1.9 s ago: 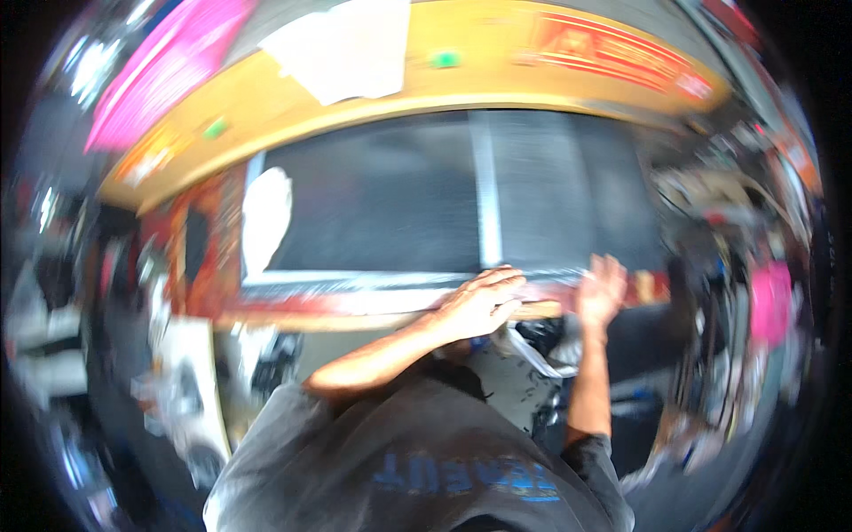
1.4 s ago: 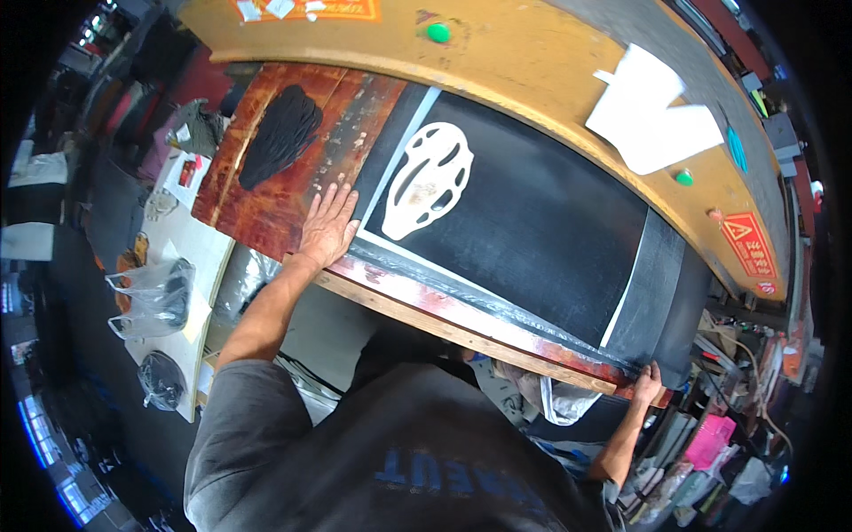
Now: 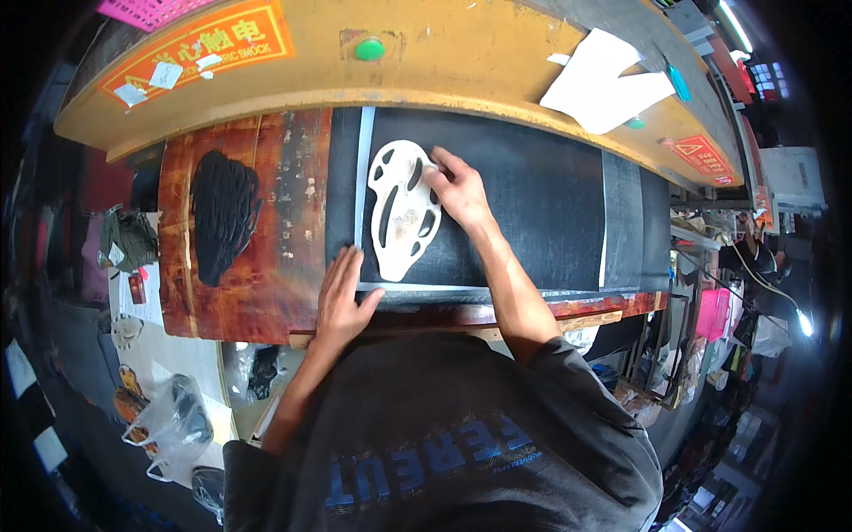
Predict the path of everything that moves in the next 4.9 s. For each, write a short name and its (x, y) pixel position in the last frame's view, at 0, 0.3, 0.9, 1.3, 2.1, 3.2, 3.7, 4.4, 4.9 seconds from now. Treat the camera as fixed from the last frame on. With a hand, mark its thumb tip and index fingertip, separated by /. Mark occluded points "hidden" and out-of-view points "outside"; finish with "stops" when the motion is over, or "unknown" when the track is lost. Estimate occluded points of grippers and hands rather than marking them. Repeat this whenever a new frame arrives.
white cutting die: (403, 209) (403, 183) (412, 182) (417, 210) (406, 122) stops
red-brown wooden sliding board: (413, 230) (422, 215) (425, 190) (416, 214) (427, 228) (430, 161) (429, 164) (423, 167) (422, 183)
black material sheet: (490, 203) (490, 203) (500, 186) (495, 199) (497, 134) stops
left hand: (378, 292)/(358, 255) (361, 300)/(354, 297) (355, 244)/(348, 255) (358, 286)/(351, 297) (363, 321)/(354, 333) (352, 163)/(342, 172) (348, 150)/(341, 159) (352, 165)/(342, 175) (352, 203)/(344, 213)
right hand: (428, 171)/(435, 156) (475, 179)/(474, 173) (397, 203)/(414, 156) (389, 204)/(401, 172) (354, 54)/(347, 70) (342, 88)/(331, 97) (454, 167)/(456, 168) (452, 176)/(455, 179) (453, 212)/(457, 215)

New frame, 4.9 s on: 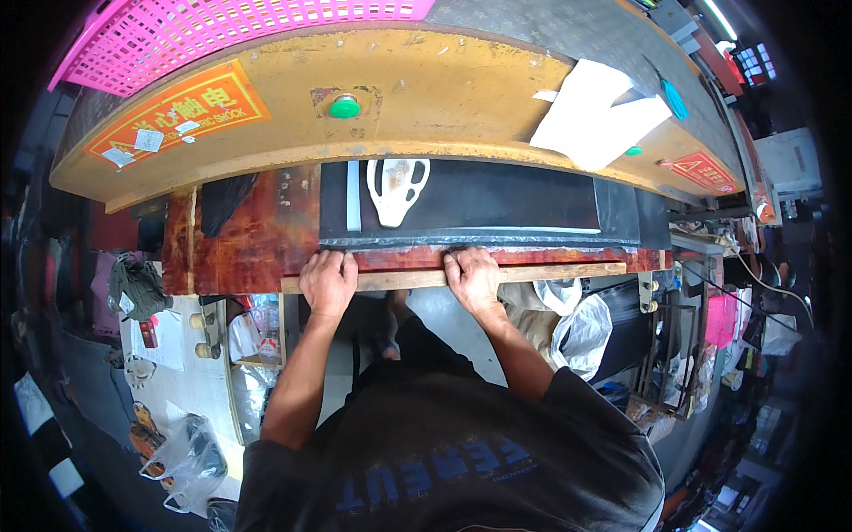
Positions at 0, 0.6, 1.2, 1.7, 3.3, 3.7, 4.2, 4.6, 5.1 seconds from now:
white cutting die: (397, 184) (396, 248) (487, 271) (458, 234) (458, 174) (463, 231) (543, 228) (516, 229) hidden
red-brown wooden sliding board: (419, 223) (427, 264) (427, 264) (427, 264) (461, 218) (464, 260) (464, 260) (464, 260) (466, 302)
left hand: (348, 255)/(341, 265) (372, 311)/(368, 290) (376, 338)/(376, 323) (380, 302)/(380, 286) (406, 220)/(409, 242) (441, 283)/(436, 291) (471, 289)/(460, 290) (463, 290)/(458, 289) (463, 321)/(457, 322)
right hand: (449, 258)/(454, 260) (369, 282)/(389, 232) (476, 289)/(490, 245) (460, 252)/(486, 220) (489, 222)/(505, 200) (447, 257)/(464, 212) (527, 247)/(538, 211) (503, 249)/(525, 222) (598, 295)/(622, 272)

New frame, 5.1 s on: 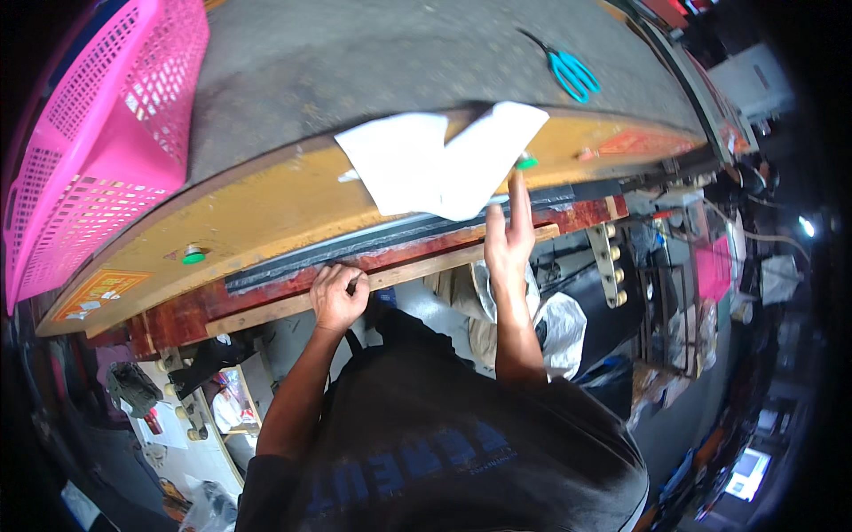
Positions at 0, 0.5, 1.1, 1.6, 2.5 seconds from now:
white cutting die: hidden hidden (411, 261) (492, 310) (489, 335)
red-brown wooden sliding board: (373, 263) (374, 256) (394, 307) (403, 342) (435, 351)
left hand: (364, 276)/(358, 278) (366, 254)/(355, 267) (399, 331)/(389, 341) (440, 384)/(426, 388) (425, 391)/(418, 389)
right hand: (487, 209)/(509, 179) (417, 245)/(423, 245) (417, 297)/(435, 256) (498, 329)/(491, 289) (544, 326)/(536, 314)

